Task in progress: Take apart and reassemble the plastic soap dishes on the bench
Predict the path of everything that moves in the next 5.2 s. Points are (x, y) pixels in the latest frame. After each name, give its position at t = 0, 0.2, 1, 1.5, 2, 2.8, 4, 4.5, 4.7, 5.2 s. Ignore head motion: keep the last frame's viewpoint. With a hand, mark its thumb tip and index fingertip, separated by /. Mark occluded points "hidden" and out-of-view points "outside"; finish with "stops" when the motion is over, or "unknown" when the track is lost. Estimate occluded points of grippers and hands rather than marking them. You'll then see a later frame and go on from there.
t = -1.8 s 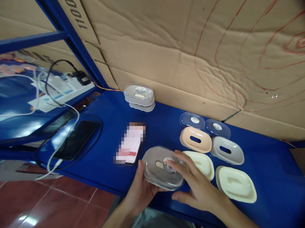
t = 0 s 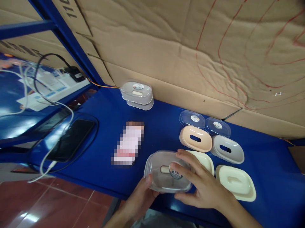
clear lid with sticker: (168, 170) (167, 170) (173, 171) (170, 168) (168, 165) (169, 164) (163, 109) stops
grey slotted soap dish insert: (166, 174) (165, 173) (171, 174) (168, 171) (167, 169) (168, 170) (163, 112) stops
cream soap dish base: (200, 164) (200, 164) (200, 164) (200, 164) (200, 164) (200, 164) (200, 164) (194, 168) (194, 169) (191, 163)
left hand: (148, 172)/(166, 166) (148, 175)/(163, 161) (146, 166)/(167, 164) (146, 161)/(165, 159) (149, 159)/(165, 159) (152, 159)/(167, 158) (145, 167)/(136, 190) (178, 137)/(184, 143) (182, 145)/(188, 145) (183, 147)/(194, 154)
right hand: (176, 193)/(171, 166) (174, 192)/(169, 169) (184, 196)/(175, 168) (179, 191)/(172, 164) (175, 193)/(170, 163) (180, 182)/(174, 162) (199, 158)/(191, 155) (190, 183)/(182, 168) (189, 186)/(186, 166) (204, 149)/(198, 139)

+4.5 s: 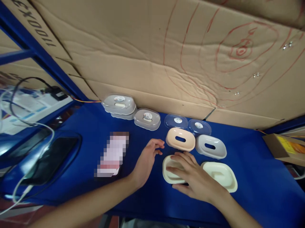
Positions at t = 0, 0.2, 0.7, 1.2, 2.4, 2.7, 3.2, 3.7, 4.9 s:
clear lid with sticker: (176, 122) (176, 122) (176, 122) (176, 122) (176, 121) (176, 130) (170, 147) (166, 149) (174, 122)
peach slotted soap dish insert: (181, 139) (181, 139) (180, 138) (178, 142) (168, 156) (169, 159) (167, 153) (167, 154) (173, 125)
cream soap dish base: (177, 169) (177, 168) (171, 161) (166, 156) (164, 156) (164, 157) (163, 151) (162, 153) hidden
left hand: (156, 141)/(163, 146) (161, 148)/(168, 147) (165, 150)/(176, 156) (157, 142)/(174, 148) (157, 142)/(167, 146) (158, 144)/(169, 148) (154, 137)/(168, 141) (153, 137)/(168, 141) (156, 142)/(169, 144)
right hand: (175, 185)/(167, 171) (175, 187)/(169, 168) (185, 149)/(179, 140) (184, 157)/(179, 146) (183, 134)/(179, 123) (176, 141)/(177, 127) (178, 159)/(171, 137) (176, 165)/(166, 142) (215, 189)/(207, 165)

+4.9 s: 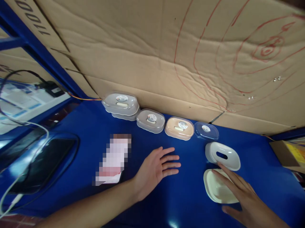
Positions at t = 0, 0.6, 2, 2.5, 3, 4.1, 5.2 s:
clear lid with sticker: (206, 130) (206, 130) (206, 130) (206, 130) (206, 129) (177, 167) (202, 144)
grey slotted soap dish insert: (223, 156) (223, 156) (203, 152) (180, 169) (180, 173) (175, 171) (201, 148)
cream soap dish base: (222, 186) (191, 172) (178, 170) (180, 172) (180, 174) hidden hidden
left hand: (162, 147)/(174, 149) (165, 149)/(178, 151) (167, 152)/(182, 159) (167, 153)/(182, 161) (168, 156)/(179, 160) (166, 149)/(182, 158) (168, 152)/(177, 155)
right hand: (223, 199)/(215, 174) (188, 185)/(181, 176) (197, 165)/(199, 155) (175, 190)/(168, 178) (199, 147)/(202, 133) (180, 190)/(174, 176) (202, 157)/(208, 143)

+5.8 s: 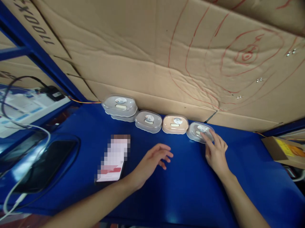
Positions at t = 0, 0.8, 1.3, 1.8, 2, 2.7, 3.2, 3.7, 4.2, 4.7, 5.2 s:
clear lid with sticker: (148, 120) (166, 145) (153, 132) (151, 123) stops
grey slotted soap dish insert: (148, 123) (165, 148) (169, 160) (171, 162) (169, 158) (160, 144) (159, 143) (157, 142) (152, 140) stops
cream soap dish base: hidden hidden (175, 162) (177, 160) (175, 157) (170, 162) (168, 170) (154, 163) stops
clear lid with sticker: (175, 123) (175, 123) (175, 123) (175, 123) (175, 123) (175, 123) (175, 123) (175, 123) (178, 135) (180, 134) (186, 130)
peach slotted soap dish insert: (175, 125) (175, 125) (175, 125) (175, 125) (175, 125) (175, 125) (175, 125) (175, 125) (178, 138) (180, 137) (186, 133)
clear lid with sticker: (201, 130) (207, 130) stops
grey slotted soap dish insert: (200, 134) (207, 132) stops
left hand: (167, 149)/(170, 151) (168, 158)/(171, 138) (155, 139)/(155, 124) (176, 180)/(178, 149) (175, 159)/(171, 143) (163, 153)/(162, 140) (159, 152)/(162, 141) (163, 162)/(167, 142) (170, 160)/(171, 140) (175, 167)/(174, 142) (171, 154)/(166, 131)
right hand: (208, 145)/(202, 133) (184, 168)/(179, 154) (181, 174)/(173, 165) (180, 175)/(173, 168) (182, 174)/(176, 163) (181, 173)/(172, 166) (172, 185)/(165, 179) (184, 148)/(177, 137) (177, 147)/(175, 132) (178, 147)/(180, 128) (181, 144)/(189, 122)

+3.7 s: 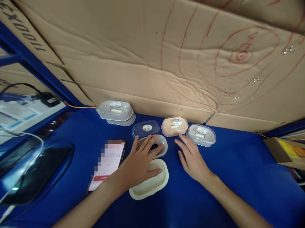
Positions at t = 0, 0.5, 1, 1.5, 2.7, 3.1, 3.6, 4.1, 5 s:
grey slotted soap dish insert: (153, 146) (147, 144) stops
clear lid with sticker: (175, 125) (175, 139) (177, 138) (182, 134) (173, 126) stops
peach slotted soap dish insert: (174, 127) (174, 142) (177, 141) (181, 138) (174, 158) (173, 157) (182, 143) (179, 143) (179, 142)
cream soap dish base: hidden hidden hidden hidden (171, 167) (172, 166) (185, 186) (180, 170) (180, 165)
left hand: (160, 167)/(164, 147) (167, 165)/(167, 144) (172, 173)/(170, 147) (167, 159)/(161, 135) (173, 174)/(164, 144) (172, 171)/(165, 142) (176, 208)/(181, 166) (176, 187)/(170, 158) (149, 184)/(175, 165)
right hand: (182, 152)/(174, 141) (174, 151)/(172, 135) (175, 151)/(177, 131) (178, 149)/(185, 125) (174, 134)/(170, 125) (180, 177)/(170, 138) (182, 155)/(176, 135) (184, 148)/(181, 126) (202, 142)/(201, 123)

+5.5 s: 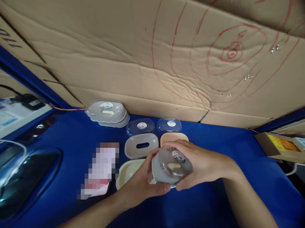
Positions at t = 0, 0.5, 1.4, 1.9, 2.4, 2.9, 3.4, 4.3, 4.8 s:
clear lid with sticker: (173, 162) (195, 129) stops
grey slotted soap dish insert: (172, 168) (179, 178) (176, 173) (193, 155) (202, 146) stops
cream soap dish base: hidden (179, 182) (175, 179) (185, 193) (188, 197) (184, 182) (196, 177) (209, 173) (213, 173)
left hand: (169, 188)/(165, 149) (174, 204)/(173, 158) (170, 206)/(171, 155) outside/(179, 168) outside/(182, 171) (178, 209)/(176, 158) (166, 186)/(173, 175) (163, 184)/(171, 177) (141, 188)/(145, 175)
right hand: (179, 192)/(161, 147) (191, 138)/(189, 120) (183, 204)/(165, 150) unknown

